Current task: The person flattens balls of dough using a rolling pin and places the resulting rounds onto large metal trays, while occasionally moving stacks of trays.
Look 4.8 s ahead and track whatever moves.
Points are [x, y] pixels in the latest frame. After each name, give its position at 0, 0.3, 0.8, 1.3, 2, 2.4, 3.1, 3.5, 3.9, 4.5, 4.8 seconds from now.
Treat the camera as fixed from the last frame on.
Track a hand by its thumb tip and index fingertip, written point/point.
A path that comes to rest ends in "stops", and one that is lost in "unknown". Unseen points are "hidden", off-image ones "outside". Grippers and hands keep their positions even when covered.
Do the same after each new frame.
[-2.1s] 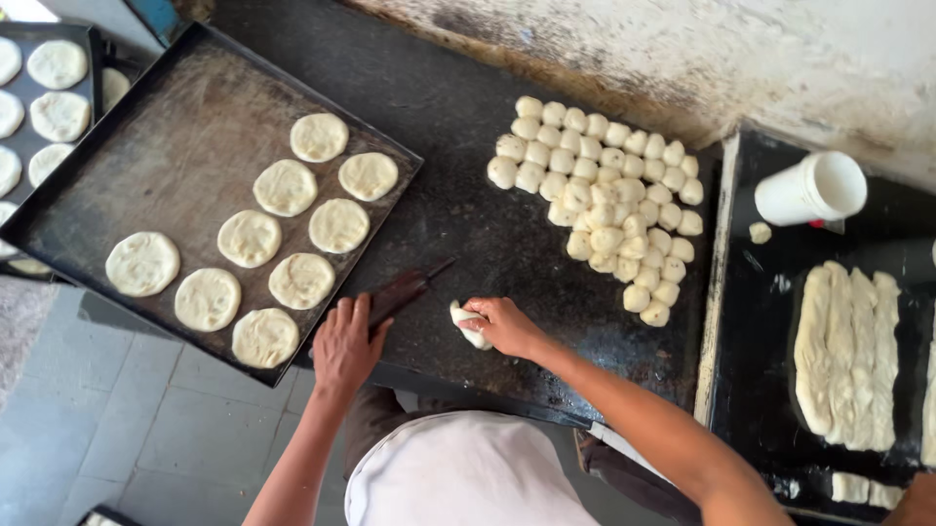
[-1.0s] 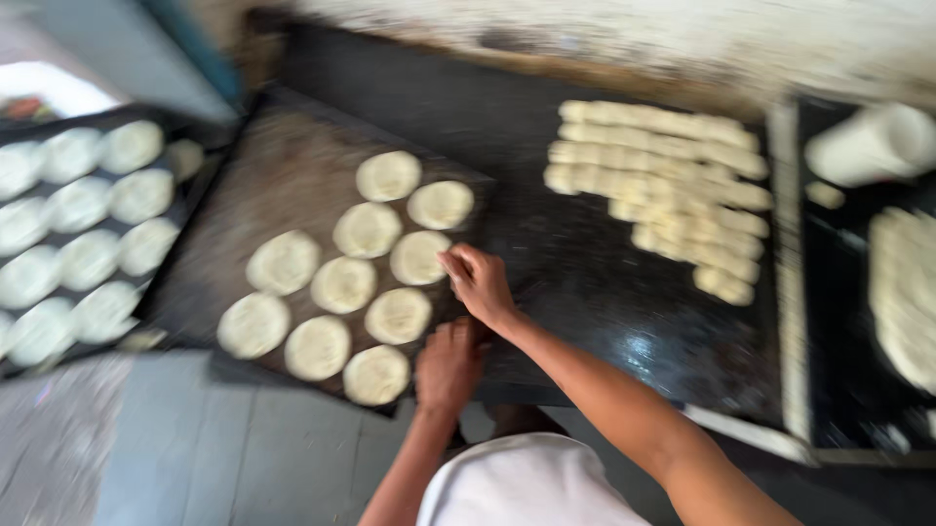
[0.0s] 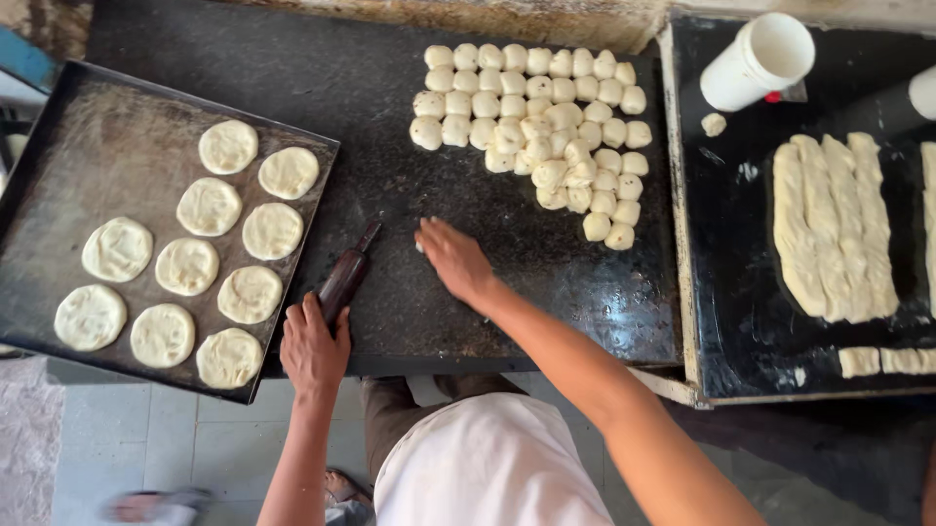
dark wooden rolling pin: [341, 285] [342, 283] [389, 238] [412, 247] [343, 266] [360, 261] [351, 275] [349, 276] [348, 271] [349, 270] [362, 256]
piece of dough: [424, 238] [430, 259] [417, 268] [417, 268] [394, 279] [146, 180] stops
piece of dough: hidden hidden hidden hidden hidden hidden [555, 160] [460, 256] [422, 217] [417, 269] [421, 270]
left hand: [346, 311]/[311, 299] [345, 312]/[311, 295] [390, 259]/[357, 247] [403, 248]/[369, 227] [346, 298]/[314, 275] [353, 305]/[333, 283] [348, 299]/[318, 275] [355, 299]/[319, 283] [353, 297]/[318, 283] [355, 295]/[318, 280] [372, 274]/[336, 263]
right hand: [435, 248]/[418, 226] [435, 287]/[397, 257] [415, 249]/[415, 244] [440, 206]/[443, 207] [360, 265]/[364, 266] [149, 174]/[108, 171] [546, 168]/[556, 139] [479, 251]/[470, 224] [435, 244]/[424, 229] [431, 289]/[414, 241] [391, 314]/[392, 259]

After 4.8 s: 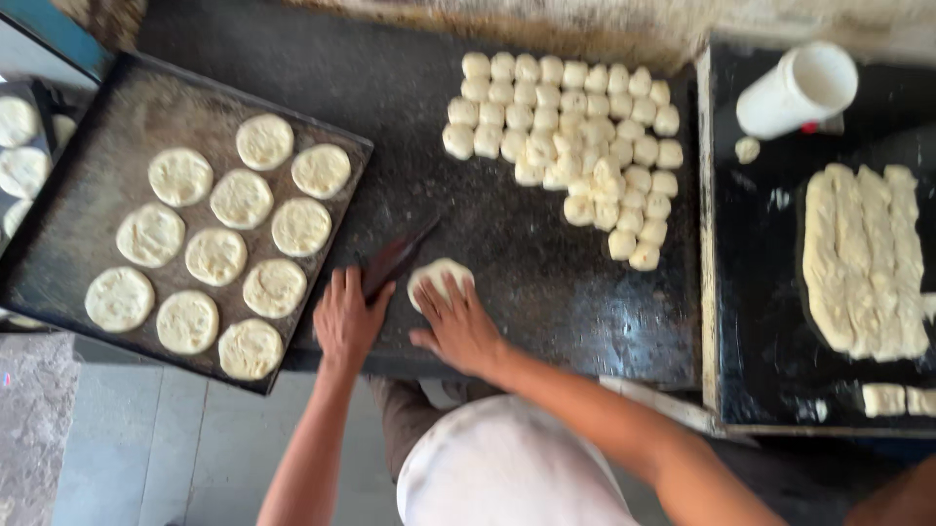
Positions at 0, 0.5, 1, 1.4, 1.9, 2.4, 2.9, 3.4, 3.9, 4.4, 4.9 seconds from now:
dark wooden rolling pin: [383, 267] [431, 257] [353, 282] [356, 277] [366, 280] [364, 278] [371, 285] [432, 282] [433, 305] [402, 288] [373, 272]
piece of dough: [440, 285] [438, 288] [420, 294] [179, 122] [210, 117] stops
piece of dough: [458, 140] [458, 140] [458, 140] [458, 140] [458, 140] [453, 259] [434, 285] [435, 271] [435, 271] [298, 307] [60, 263]
left hand: [392, 286]/[357, 273] [425, 264]/[389, 251] [359, 305]/[323, 293] [358, 302]/[321, 283] [363, 305]/[332, 285] [368, 301]/[333, 286] [376, 309]/[340, 293] [427, 299]/[397, 283] [428, 318]/[401, 287] [362, 306]/[336, 286] [374, 312]/[362, 285]
right hand: [408, 327]/[413, 272] [456, 224]/[456, 220] [414, 284]/[417, 266] [197, 142]/[186, 134] [375, 163]/[365, 166] [456, 278]/[466, 240] [435, 314]/[425, 269] [455, 234]/[454, 227] [470, 251]/[472, 237] [265, 289]/[269, 290] [34, 240]/[64, 262]

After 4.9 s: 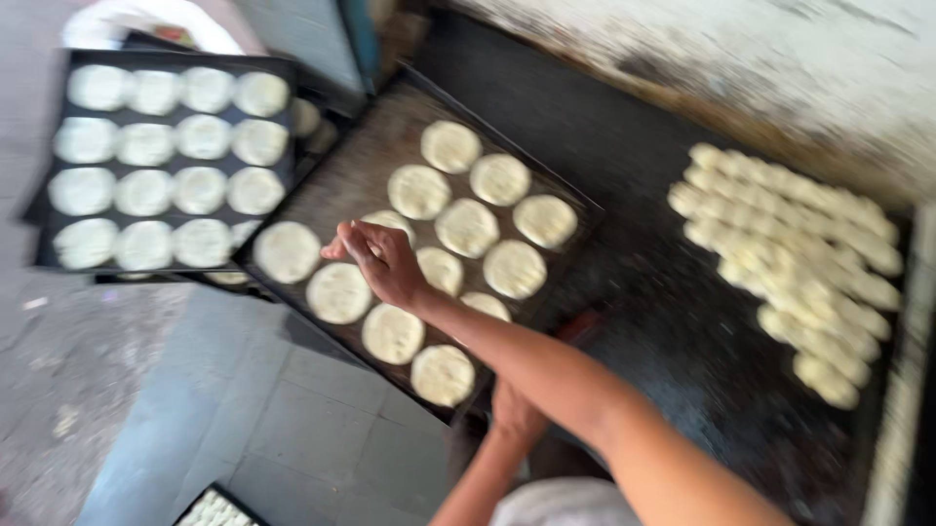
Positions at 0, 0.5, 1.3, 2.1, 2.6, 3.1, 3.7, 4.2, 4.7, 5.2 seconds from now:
dark wooden rolling pin: [567, 336] [573, 339] [583, 341] [591, 331] [634, 383] [633, 400] [608, 363] [590, 336] [583, 347] [590, 347]
piece of dough: hidden [764, 266] [663, 339] [655, 363] [648, 367] [648, 367] [541, 360] [332, 206] stops
piece of dough: hidden hidden hidden hidden hidden hidden hidden hidden [764, 268] [696, 350]
left hand: [558, 376]/[553, 345] [565, 364]/[540, 335] [581, 365]/[553, 340] [590, 358]/[562, 334] [626, 397]/[625, 356] [628, 411]/[620, 368] [568, 372]/[550, 349] [556, 380]/[555, 348] [568, 371]/[546, 338] [582, 374]/[558, 346]
right hand: [340, 243]/[342, 264] [749, 279]/[748, 244] [670, 354]/[663, 345] [620, 420]/[642, 359] [676, 369]/[673, 362] [671, 369]/[670, 354] [551, 349]/[542, 347] [370, 206]/[353, 179] [750, 286]/[776, 262] [706, 364]/[713, 343]

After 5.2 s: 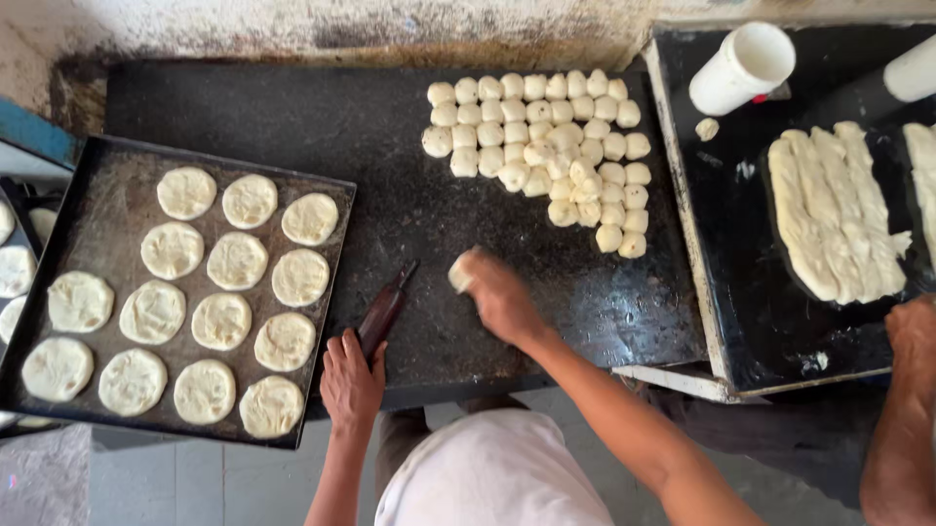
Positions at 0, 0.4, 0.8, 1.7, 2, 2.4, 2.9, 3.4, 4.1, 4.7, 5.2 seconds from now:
dark wooden rolling pin: [380, 316] [378, 318] [372, 322] [444, 343] [372, 318] [372, 321] [371, 324] [389, 316] [393, 307] [438, 321] [440, 313]
piece of dough: [462, 273] [437, 243] [445, 314] [448, 307] [437, 329] [83, 259] [109, 240] stops
piece of dough: hidden hidden hidden hidden hidden hidden hidden [479, 229] [459, 314] [445, 313] [445, 313]
left hand: [382, 344]/[348, 331] [382, 345]/[346, 334] [381, 344]/[349, 329] [430, 364]/[422, 330] [377, 348]/[346, 328] [381, 361]/[355, 335] [377, 350]/[352, 324] [387, 342]/[361, 316] [394, 335]/[362, 321] [438, 345]/[405, 318] [438, 324]/[406, 295]
right hand: [474, 281]/[468, 261] [446, 254]/[434, 243] [407, 370]/[422, 300] [480, 296]/[481, 275] [411, 332]/[412, 321] [80, 257]/[77, 252] [350, 268]/[352, 262] [488, 230]/[482, 231] [459, 322]/[435, 290] [455, 272]/[449, 266] [457, 266]/[451, 257]

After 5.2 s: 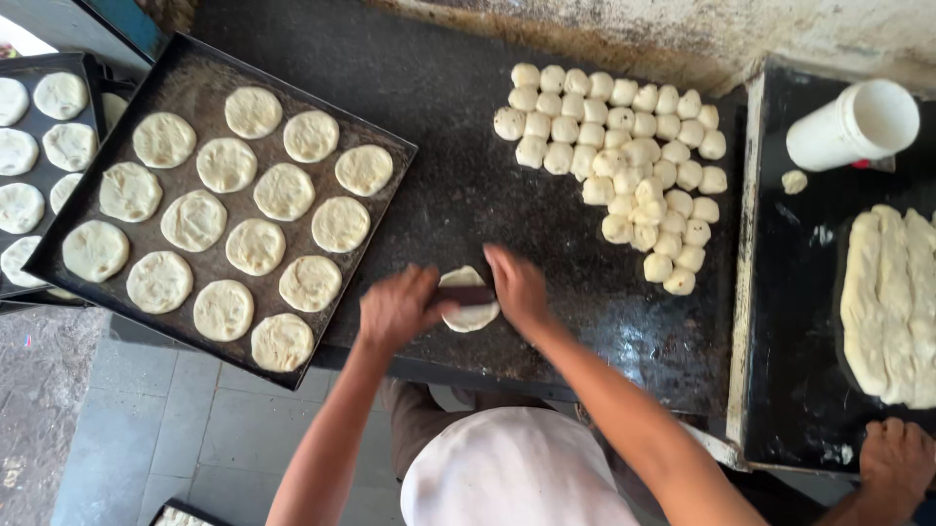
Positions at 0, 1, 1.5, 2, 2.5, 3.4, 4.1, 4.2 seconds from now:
dark wooden rolling pin: [461, 295] [385, 289] [415, 281] [474, 248] [528, 232] [528, 232] hidden hidden
large metal tray of dough rounds: [224, 209] [224, 209] [224, 209] [224, 209] [220, 198] outside outside outside
piece of dough: [467, 300] [117, 62] [189, 72] stops
piece of dough: [531, 152] [531, 152] [531, 152] [499, 282] [489, 291] [459, 290] hidden hidden
left hand: [456, 305]/[432, 268] [394, 310]/[361, 282] [413, 306]/[386, 278] [462, 276]/[448, 235] [251, 321]/[247, 340] outside [257, 428]/[231, 423] [292, 467]/[266, 466]
right hand: [490, 253]/[487, 242] [128, 65]/[156, 82] [405, 169]/[410, 168] [503, 295]/[491, 279] [468, 294]/[470, 268] [355, 231]/[354, 212] [239, 332]/[233, 320] [201, 364]/[191, 355]

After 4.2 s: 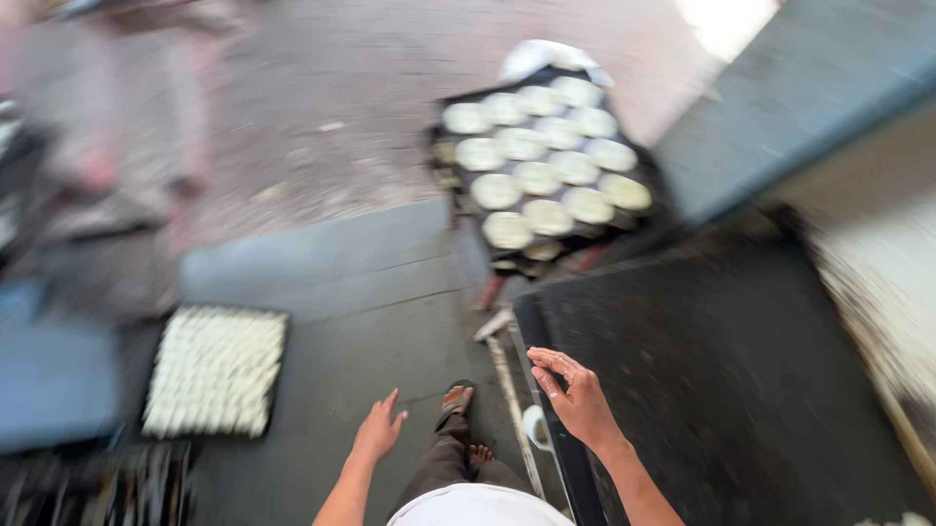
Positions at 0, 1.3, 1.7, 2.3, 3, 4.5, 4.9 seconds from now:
deep metal tray with round marks: hidden hidden hidden outside [189, 195] stops
left hand: [408, 416]/[396, 387] outside outside outside outside outside outside
right hand: [538, 371]/[535, 353] outside outside outside outside outside/[168, 477] [156, 476]/[174, 439]

